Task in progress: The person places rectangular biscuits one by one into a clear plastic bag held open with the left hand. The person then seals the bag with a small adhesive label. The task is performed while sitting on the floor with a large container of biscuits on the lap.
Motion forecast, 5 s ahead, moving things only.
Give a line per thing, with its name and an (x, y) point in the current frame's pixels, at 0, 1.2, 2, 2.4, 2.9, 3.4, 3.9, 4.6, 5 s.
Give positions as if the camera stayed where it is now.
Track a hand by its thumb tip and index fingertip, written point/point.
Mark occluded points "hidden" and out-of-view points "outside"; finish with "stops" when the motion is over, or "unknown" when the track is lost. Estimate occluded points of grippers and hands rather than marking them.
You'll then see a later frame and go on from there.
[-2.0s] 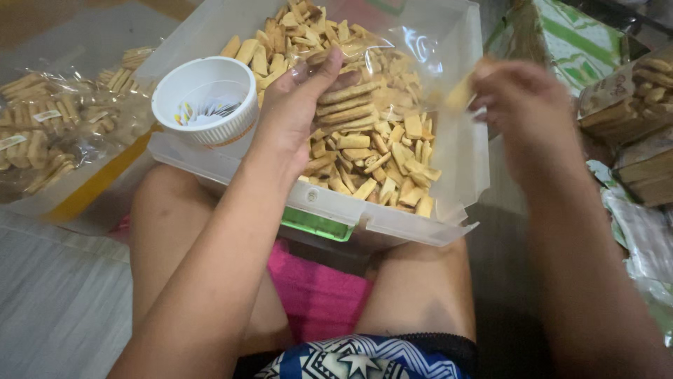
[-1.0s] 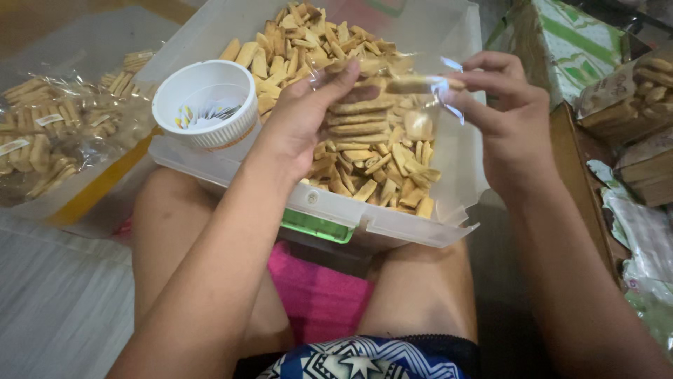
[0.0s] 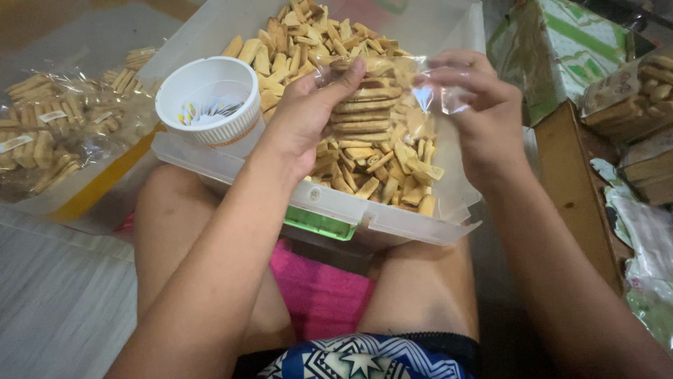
clear plastic bag of biscuits: (376, 102) (369, 90) (377, 99) (379, 100) (379, 103) (367, 102) (364, 92) (373, 109) (364, 95)
long golden biscuit: (372, 94) (483, 77) (435, 79) (429, 81) (432, 83) (485, 125) (462, 118) (372, 78) (428, 74)
left hand: (357, 67)/(365, 73) (340, 57)/(351, 69) (350, 62)/(361, 73) (353, 61)/(364, 75) (357, 63)/(362, 76) (340, 59)/(350, 74) (340, 57)/(342, 68) (360, 72)/(362, 87) (332, 57)/(340, 68)
right hand: (433, 100)/(431, 87) (491, 103)/(502, 82) (455, 99)/(471, 78) (452, 103)/(463, 80) (452, 94)/(466, 75) (504, 81)/(494, 78) (422, 89)/(422, 74) (391, 97)/(400, 79) (451, 92)/(459, 84)

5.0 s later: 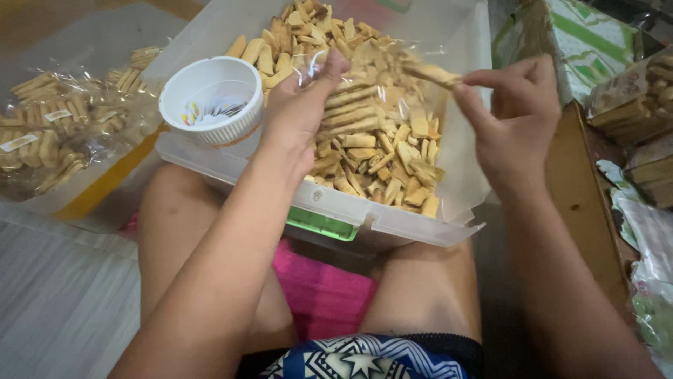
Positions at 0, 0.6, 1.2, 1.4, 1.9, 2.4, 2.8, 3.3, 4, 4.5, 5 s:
clear plastic bag of biscuits: (368, 95) (367, 93) (372, 99) (375, 104) (381, 109) (387, 116) (374, 92) (368, 87) (376, 93) (380, 95) (385, 93)
long golden biscuit: (432, 74) (469, 102) (439, 70) (431, 70) (395, 80) (382, 79) hidden hidden hidden hidden hidden
flat golden biscuit: (359, 141) (359, 141) (359, 141) (359, 141) (359, 141) (359, 141) (359, 141) (404, 116) (473, 78) (531, 81) (508, 79)
left hand: (336, 56)/(344, 67) (332, 56)/(347, 69) (341, 60)/(356, 77) (348, 65)/(362, 81) (362, 67)/(368, 86) (379, 79)/(385, 97) (350, 58)/(356, 72) (342, 55)/(349, 67) (351, 55)/(357, 72) (354, 56)/(361, 76) (356, 52)/(368, 78)
right hand: (455, 92)/(464, 83) (478, 91)/(467, 82) (458, 82)/(460, 59) (446, 88)/(451, 63) (405, 101)/(425, 75) (406, 98)/(419, 80) (437, 77)/(432, 71) (365, 182)/(348, 172) (485, 94)/(500, 81) (553, 96)/(563, 84) (529, 95)/(537, 85)

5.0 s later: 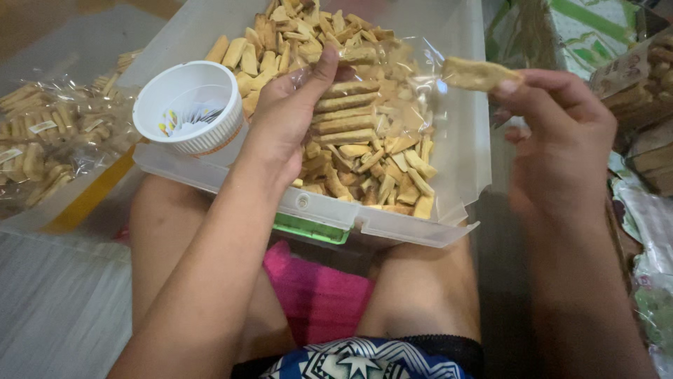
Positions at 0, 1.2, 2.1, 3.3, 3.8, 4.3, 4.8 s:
clear plastic bag of biscuits: (363, 93) (368, 99) (370, 108) (363, 98) (344, 80) stops
flat golden biscuit: (481, 75) (452, 87) (402, 89) hidden hidden hidden hidden
rectangular golden biscuit: hidden hidden hidden hidden (345, 139) (359, 120) (375, 97)
left hand: (327, 53)/(346, 78) (336, 55)/(355, 80) (345, 60)/(360, 83) (331, 58)/(348, 79) (301, 46)/(319, 63) (308, 47)/(326, 71) (301, 45)/(323, 64)
right hand: (510, 89)/(519, 77) (483, 104)/(489, 85) (430, 115)/(439, 92) (431, 97)/(436, 81) (370, 143)/(364, 129) (362, 161)/(350, 140) (359, 127)/(360, 127)

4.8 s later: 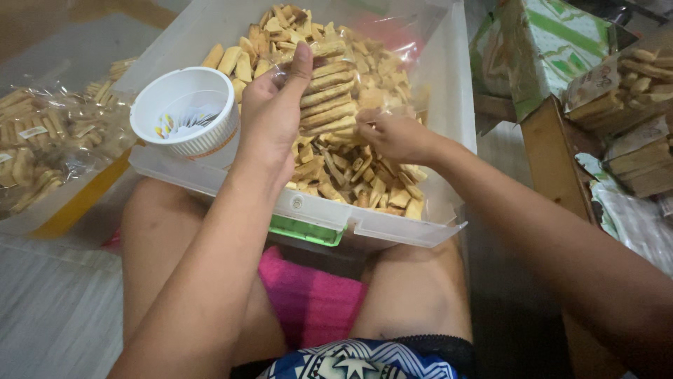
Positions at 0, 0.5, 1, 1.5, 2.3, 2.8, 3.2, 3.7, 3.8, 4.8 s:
clear plastic bag of biscuits: (345, 82) (349, 82) (354, 85) (352, 85) (365, 106) (364, 108) (367, 113) (370, 108) (371, 109) (376, 122)
rectangular golden biscuit: (372, 101) (390, 76) (458, 78) (476, 69) (406, 87) (402, 86) (376, 90) (370, 85) (373, 85) hidden
left hand: (303, 49)/(323, 68) (307, 49)/(326, 70) (313, 48)/(329, 73) (312, 50)/(331, 75) (334, 64)/(352, 87) (333, 62)/(355, 83) (341, 65)/(363, 87) (340, 56)/(369, 77) (340, 54)/(370, 77) (363, 83)/(376, 88)
right hand: (356, 131)/(356, 131) (399, 95)/(396, 79) (465, 89)/(464, 68) (494, 77)/(499, 55) (421, 104)/(437, 89) (419, 103)/(438, 81) (404, 110)/(421, 85) (417, 98)/(417, 85) (422, 95)/(418, 85) (413, 116)/(421, 108)

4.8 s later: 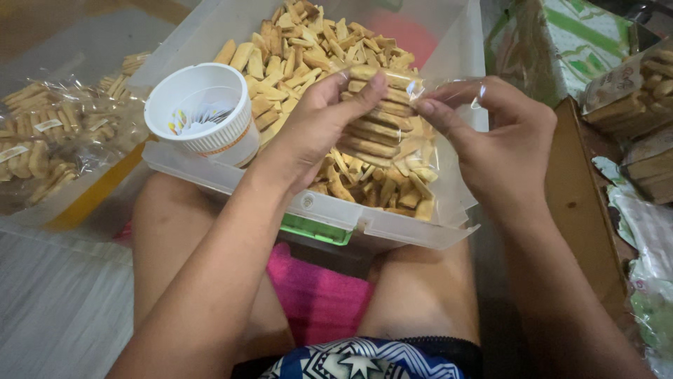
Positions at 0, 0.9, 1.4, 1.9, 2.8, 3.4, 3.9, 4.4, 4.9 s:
clear plastic bag of biscuits: (386, 116) (336, 72) (348, 73) (357, 79) (372, 91) (369, 68) (382, 81) (389, 93) (393, 82)
thin golden biscuit: hidden hidden hidden hidden (434, 79) (449, 120) hidden hidden hidden
left hand: (374, 76)/(387, 82) (296, 37)/(310, 37) (313, 40)/(328, 44) (320, 44)/(331, 44) (345, 61)/(360, 68) (354, 84)/(338, 52) (378, 101)/(362, 67) (396, 114)/(386, 69) (396, 124)/(387, 79)
right hand: (424, 110)/(432, 101) (424, 118)/(420, 109) (385, 160)/(376, 156) (423, 126)/(425, 117) (448, 93)/(461, 74) (464, 93)/(468, 81) (402, 100)/(398, 91) (411, 106)/(404, 97) (442, 68)/(427, 67)

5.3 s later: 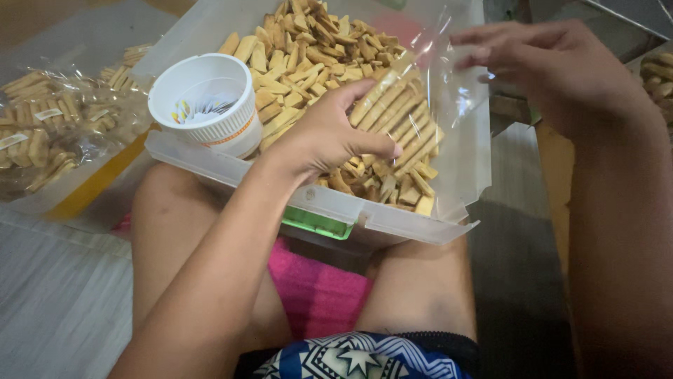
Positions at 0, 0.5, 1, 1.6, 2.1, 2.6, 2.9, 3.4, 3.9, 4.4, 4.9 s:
clear plastic bag of biscuits: (408, 107) (412, 104) (419, 106) (393, 64) (377, 52) (376, 53) (386, 57) (403, 75) (407, 85) (410, 89) (408, 95)
pale golden biscuit: hidden hidden (414, 115) (484, 43) hidden hidden hidden hidden hidden hidden hidden
browned biscuit: hidden hidden hidden hidden hidden (415, 134) (541, 24) (480, 70) (468, 89) (459, 95) (429, 110)
left hand: (396, 154)/(395, 87) (395, 135)/(389, 92) (394, 127)/(390, 82) (373, 92)/(362, 64) (361, 79)/(347, 53) (357, 77)/(342, 48) (365, 82)/(350, 52) (378, 99)/(371, 67) (383, 105)/(376, 70) (387, 110)/(383, 74) (382, 113)/(377, 78)
right hand: (488, 40)/(468, 53) (515, 76)/(489, 98) (440, 125)/(436, 122) (513, 50)/(503, 53) (380, 201)/(364, 199) (433, 137)/(423, 123) (542, 45)/(543, 26) (510, 66)/(506, 54) (492, 103)/(490, 87) (487, 106)/(487, 85) (458, 121)/(458, 95)

